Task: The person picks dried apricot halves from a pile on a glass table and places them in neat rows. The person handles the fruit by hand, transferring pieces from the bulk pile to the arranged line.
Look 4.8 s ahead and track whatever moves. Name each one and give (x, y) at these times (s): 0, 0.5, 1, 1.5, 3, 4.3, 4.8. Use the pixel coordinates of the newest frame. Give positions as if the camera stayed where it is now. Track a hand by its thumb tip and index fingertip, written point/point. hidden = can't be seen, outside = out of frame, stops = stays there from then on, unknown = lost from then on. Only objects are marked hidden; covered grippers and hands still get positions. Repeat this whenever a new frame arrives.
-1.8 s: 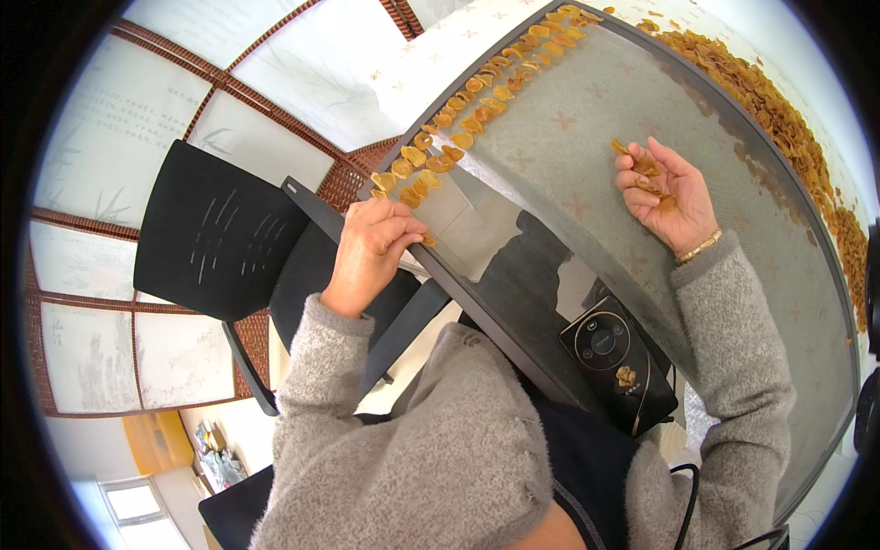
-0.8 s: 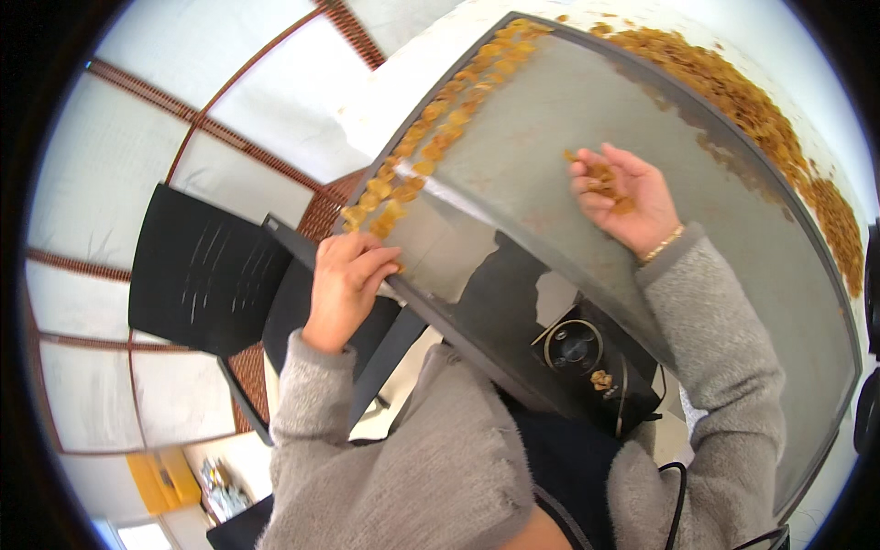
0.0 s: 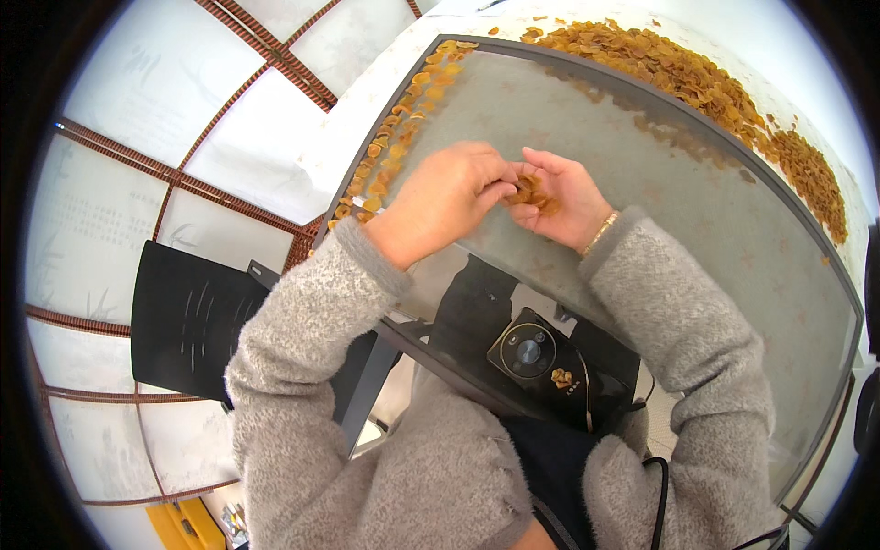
dried apricot slice with a dark spot: hidden (384, 259) (372, 277) (371, 276) hidden (366, 279) (366, 279)
dried apricot slice: hidden hidden hidden hidden (502, 173) (378, 263) (377, 264)
dried apricot slice: (547, 208) (562, 207) (567, 207) (566, 206) hidden hidden hidden
handful of dried apricot slices: (528, 191) (537, 187) (540, 186) (539, 187) (546, 195) (543, 193) (543, 188)
left hand: (507, 191)/(508, 181) (372, 255)/(372, 251) (359, 274)/(359, 271) (366, 279)/(365, 267) (484, 187)/(488, 171) (363, 271)/(366, 264) (367, 265)/(371, 256)
right hand: (527, 151)/(501, 170) (536, 148)/(508, 165) (538, 149)/(513, 164) (538, 148)/(511, 165) (519, 173)/(514, 171) (524, 168)/(509, 173) (531, 159)/(509, 171)

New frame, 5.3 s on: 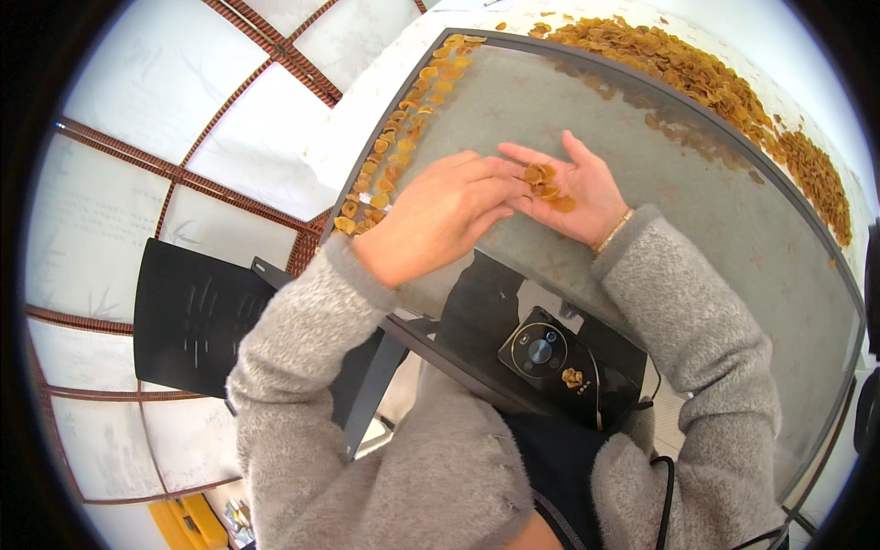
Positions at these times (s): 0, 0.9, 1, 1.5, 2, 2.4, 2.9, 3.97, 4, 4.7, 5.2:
dried apricot slice: hidden (486, 188) (448, 199) (389, 243) (387, 248) hidden hidden hidden hidden (387, 248) (387, 248)
dried apricot slice: hidden hidden hidden hidden hidden hidden hidden (507, 180) (505, 181) (396, 232) (398, 225)
handful of dried apricot slices: (540, 179) (530, 173) (531, 174) (534, 175) (533, 176) (531, 175) (525, 178) (523, 189) (523, 190) (531, 193) (531, 192)
left hand: (504, 215)/(512, 200) (471, 178)/(473, 177) (436, 192)/(438, 192) (383, 236)/(379, 238) (378, 242)/(378, 236) (387, 248)/(389, 236) (508, 185)/(515, 172) (504, 184)/(510, 173) (498, 185)/(504, 175) (389, 226)/(386, 224) (393, 221)/(394, 215)
right hand: (565, 133)/(501, 151) (558, 130)/(496, 158) (558, 130)/(497, 158) (553, 132)/(501, 160) (552, 133)/(500, 161) (555, 132)/(497, 160) (553, 129)/(489, 158) (554, 129)/(487, 167) (554, 129)/(488, 168) stops

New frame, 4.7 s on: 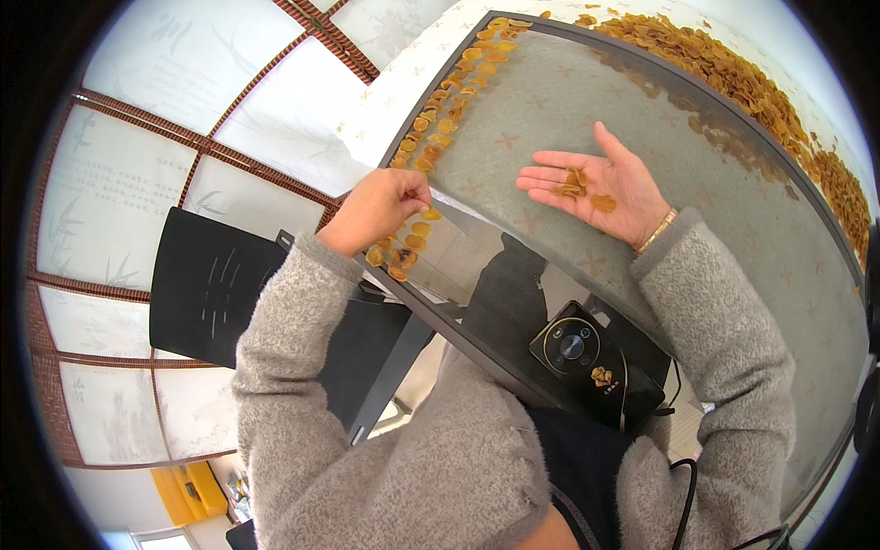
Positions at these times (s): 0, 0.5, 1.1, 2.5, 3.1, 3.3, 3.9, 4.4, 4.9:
dried apricot slice: (430, 213) (434, 206) (451, 219) (431, 218) stops
dried apricot slice: hidden hidden hidden hidden hidden (568, 175) (505, 173) (437, 203) (438, 204)
left hand: (423, 207)/(420, 204) (428, 202)/(429, 195) (433, 220)/(436, 217) (429, 218)/(434, 215) (535, 188)/(553, 175) (548, 175)/(572, 165) (486, 171)/(488, 166) (421, 205)/(424, 198) (423, 204)/(427, 199)

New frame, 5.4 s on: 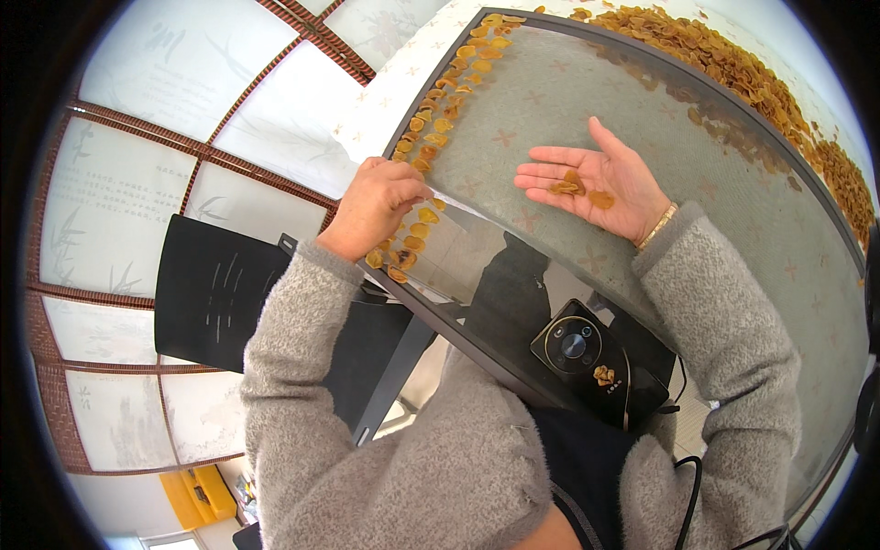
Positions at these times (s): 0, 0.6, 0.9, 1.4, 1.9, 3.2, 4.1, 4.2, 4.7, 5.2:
dried apricot slice: hidden hidden hidden hidden (565, 173) (458, 201) (439, 197) stops
left hand: (417, 205)/(423, 198) (418, 206)/(426, 202) (424, 202)/(436, 190) (548, 180)/(565, 172) (553, 163)/(548, 161) (451, 193)/(449, 190) (435, 190)/(432, 187) (435, 190)/(432, 188) (469, 177)/(475, 168) (513, 182)/(525, 177)

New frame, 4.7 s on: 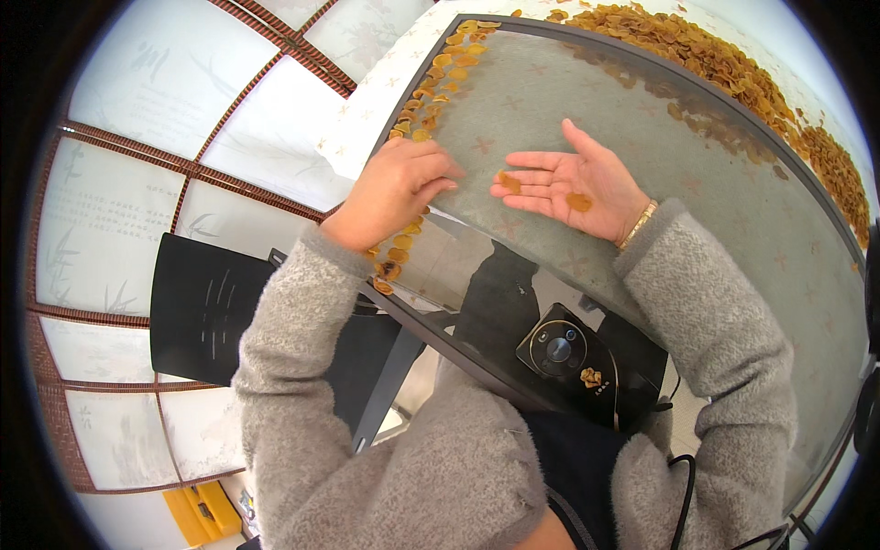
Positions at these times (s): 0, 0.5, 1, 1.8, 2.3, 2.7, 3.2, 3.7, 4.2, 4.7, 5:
dried apricot slice: (509, 183) (511, 189) (442, 178) (426, 195) stops
dried apricot slice: (579, 202) (577, 203) (577, 203) (578, 203) (577, 203) (576, 201) (542, 178) (434, 176) (430, 183) stops
left hand: (448, 187)/(453, 177) (492, 189)/(504, 184) (429, 177)/(431, 173) (416, 188)/(418, 188) (419, 186)/(421, 182) (550, 217)/(560, 202) (517, 176)/(525, 170) (424, 182)/(421, 180) (434, 181)/(436, 175) (429, 178)/(434, 181) (423, 176)/(433, 177)

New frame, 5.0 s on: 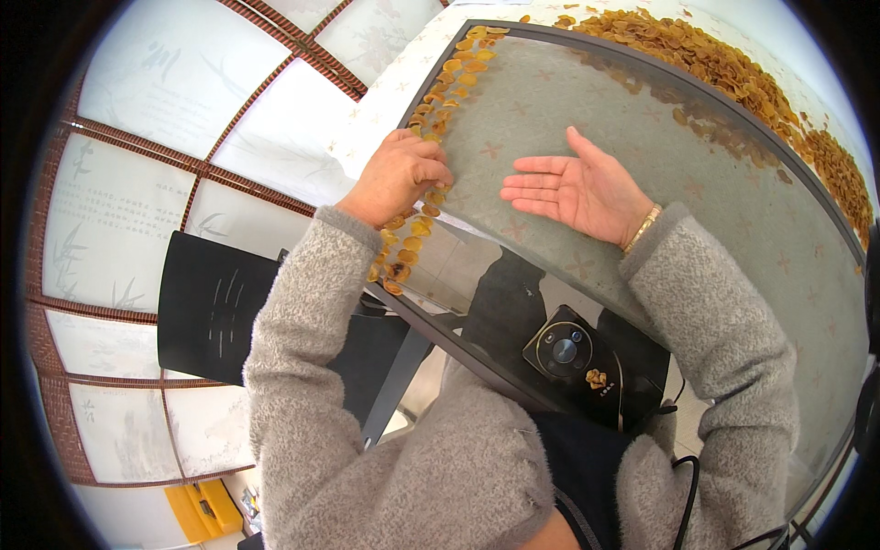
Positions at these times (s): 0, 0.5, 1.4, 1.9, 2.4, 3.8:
handful of dried apricot slices: hidden hidden hidden hidden (750, 76) (613, 127)
left hand: (433, 179)/(443, 180) (420, 326)/(443, 326) (471, 379)/(478, 382) (485, 395)/(499, 386) (466, 390)/(484, 386) (448, 407)/(461, 405)
right hand: (571, 128)/(517, 166) (568, 129)/(517, 169) (582, 121)/(528, 160) (589, 106)/(545, 138) (733, 66)/(758, 60) (619, 112)/(603, 120)

